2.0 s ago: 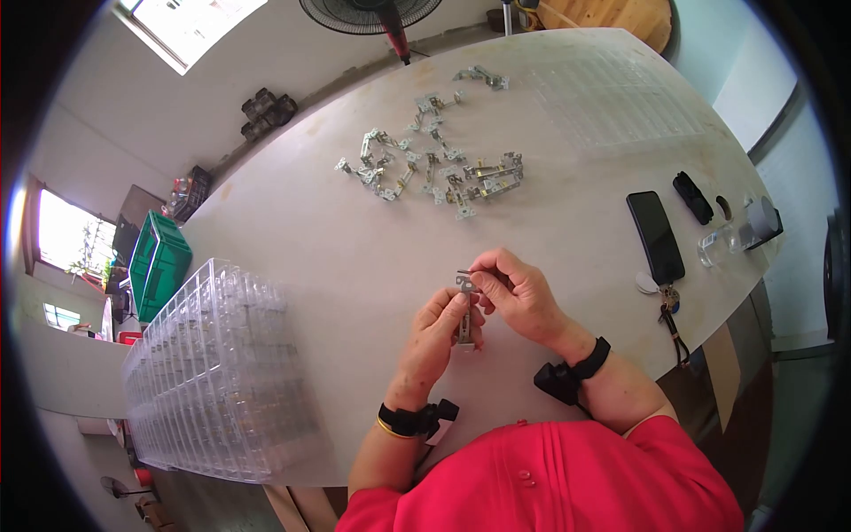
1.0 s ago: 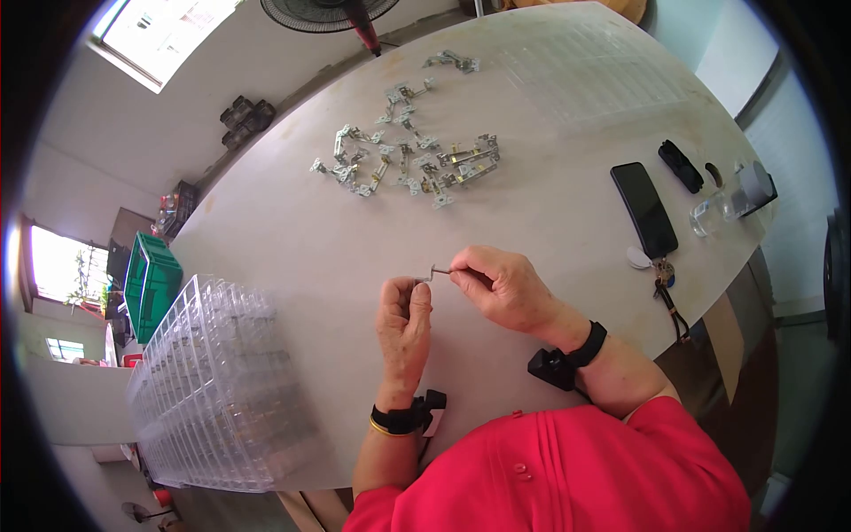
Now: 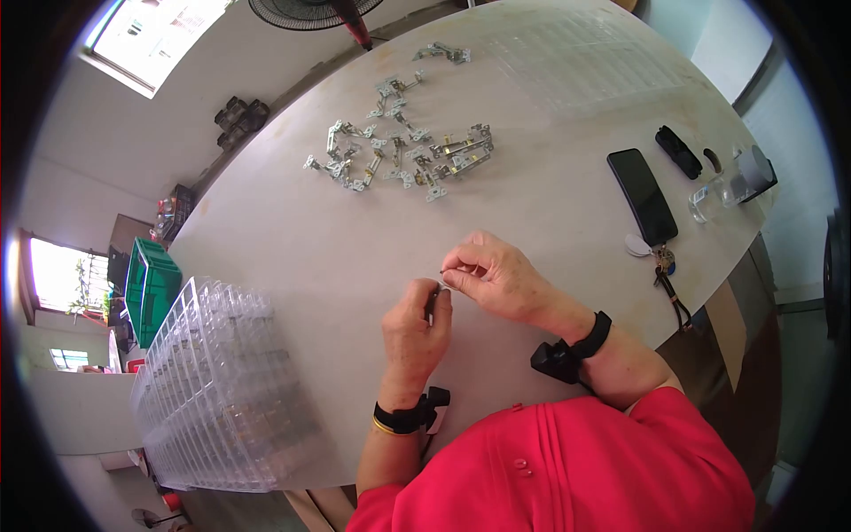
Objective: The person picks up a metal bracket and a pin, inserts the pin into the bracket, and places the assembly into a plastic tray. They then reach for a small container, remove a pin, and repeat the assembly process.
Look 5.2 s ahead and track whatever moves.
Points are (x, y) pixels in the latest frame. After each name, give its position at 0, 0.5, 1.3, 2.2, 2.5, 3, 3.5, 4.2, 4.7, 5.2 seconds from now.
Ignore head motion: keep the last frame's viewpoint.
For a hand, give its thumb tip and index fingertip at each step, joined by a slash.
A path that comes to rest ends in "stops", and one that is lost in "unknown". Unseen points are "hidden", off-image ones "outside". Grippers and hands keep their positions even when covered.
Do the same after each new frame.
metal hinge bracket: (433, 298) (426, 304) (423, 291) (440, 295) (455, 302) (414, 297) (400, 279) (411, 291) (413, 282) (435, 282)
left hand: (443, 292)/(437, 291) (416, 283)/(424, 281) (424, 285)/(422, 280) (424, 295)/(428, 281) (438, 302)/(444, 285) (396, 294)/(401, 278) (380, 290)/(384, 272) (396, 291)/(412, 282) (403, 292)/(410, 280) (422, 298)/(428, 284)
right hand: (452, 269)/(452, 267) (448, 268)/(448, 264) (451, 275)/(458, 274) (455, 282)/(443, 287) (453, 276)/(455, 284) (453, 262)/(453, 271) (448, 277)/(445, 280) (455, 268)/(460, 264) (454, 270)/(462, 265) (451, 271)/(452, 266)

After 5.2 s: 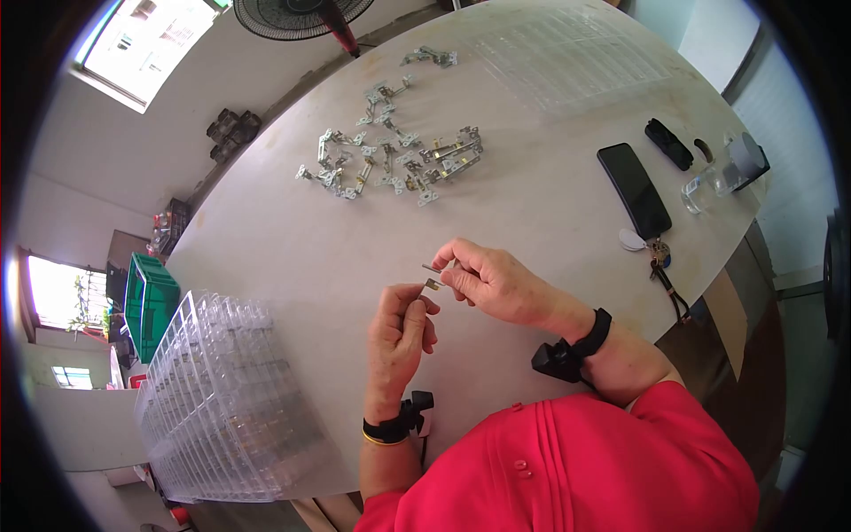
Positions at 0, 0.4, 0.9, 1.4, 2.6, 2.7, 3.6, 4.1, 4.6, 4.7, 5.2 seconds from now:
metal hinge bracket: (429, 286) (436, 291) (400, 286) (421, 283) (183, 348) (187, 340) hidden hidden hidden hidden hidden
thin metal pin: (432, 269) (438, 265) (437, 263) (434, 270) (421, 299) (422, 299) (408, 311) (540, 304) hidden hidden hidden
left hand: (417, 302)/(423, 289) (426, 307)/(432, 296) (389, 298)/(398, 286) (409, 302)/(414, 288) (170, 358)/(171, 356) (174, 350)/(175, 350) (322, 355)/(327, 347) (518, 292)/(525, 289) (541, 284)/(541, 282) (554, 289)/(550, 284) (549, 302)/(546, 292)
right hand: (444, 275)/(446, 270) (446, 274)/(449, 272) (448, 268)/(452, 271) (451, 272)/(447, 272) (427, 304)/(430, 311) (428, 303)/(431, 308) (421, 313)/(419, 320) (563, 320)/(552, 321) (778, 224)/(772, 227) (787, 209)/(781, 210) (752, 147)/(750, 142)

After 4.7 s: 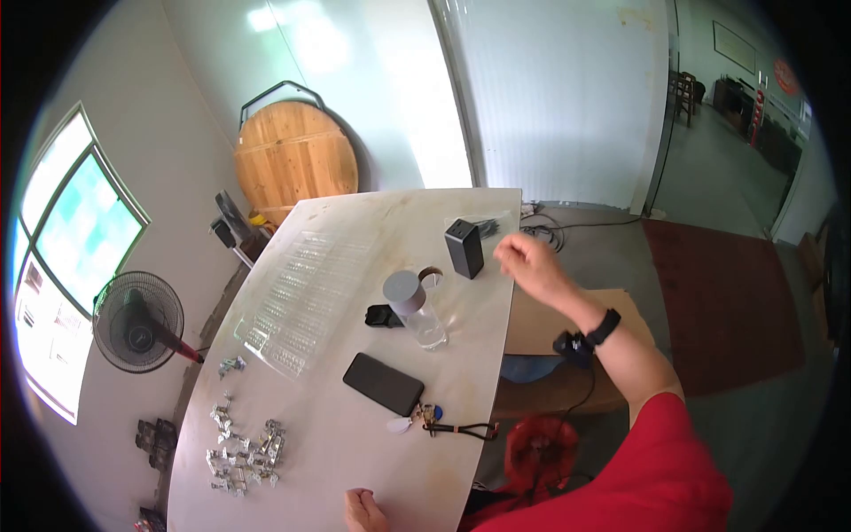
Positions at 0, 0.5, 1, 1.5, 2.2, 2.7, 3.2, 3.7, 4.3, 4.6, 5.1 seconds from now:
small clear plastic tube: hidden hidden hidden (457, 218) (422, 375) outside outside outside outside stops
left hand: (366, 494)/(368, 490) (380, 498)/(377, 492) (380, 500)/(380, 495) (387, 508)/(379, 496) (369, 491)/(375, 480) outside outside outside outside stops
right hand: (499, 251)/(499, 255) (466, 215)/(465, 211) (459, 222)/(460, 215) (458, 217)/(461, 214) (428, 376)/(418, 373) outside outside outside outside outside outside

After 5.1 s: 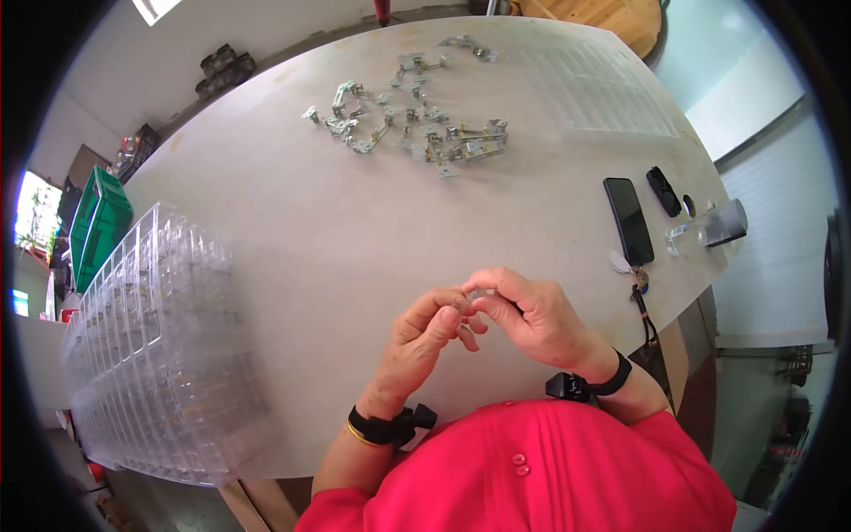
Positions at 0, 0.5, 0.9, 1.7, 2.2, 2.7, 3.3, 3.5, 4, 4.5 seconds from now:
small clear plastic tube: (475, 295) hidden hidden hidden (484, 305) (484, 307) (485, 323) (491, 324) (500, 349) (769, 256)
thin metal pin: hidden hidden (485, 310) (461, 308) (461, 314) (474, 317) hidden hidden hidden hidden
left hand: (451, 308)/(471, 311) (447, 311)/(471, 314) (472, 321)/(488, 323) (455, 318)/(474, 315) (453, 319)/(478, 311) (465, 322)/(483, 318) (475, 324)/(486, 333) (476, 329)/(478, 324) (470, 322)/(475, 328) (461, 304)/(462, 314)
right hand: (484, 300)/(473, 288) (498, 291)/(483, 277) (493, 270)/(454, 258) (487, 312)/(459, 283) (481, 316)/(465, 303) (495, 310)/(479, 298) (497, 329)/(480, 315) (501, 333)/(485, 322) (519, 352)/(529, 343) (767, 270)/(761, 267)

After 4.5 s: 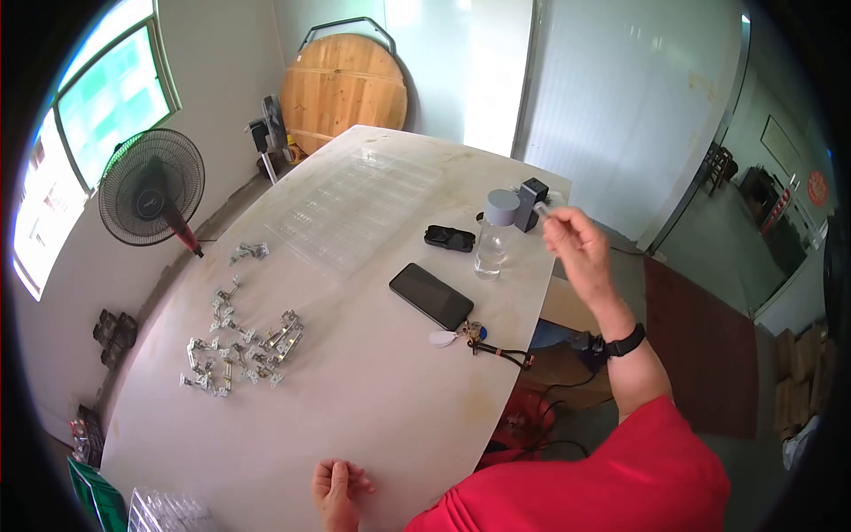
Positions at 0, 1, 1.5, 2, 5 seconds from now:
small clear plastic tube: (543, 210) (382, 235) (505, 193) (411, 228) hidden
right hand: (549, 224)/(546, 225) (392, 247)/(396, 243) (513, 209)/(511, 203) (422, 239)/(425, 236) unknown

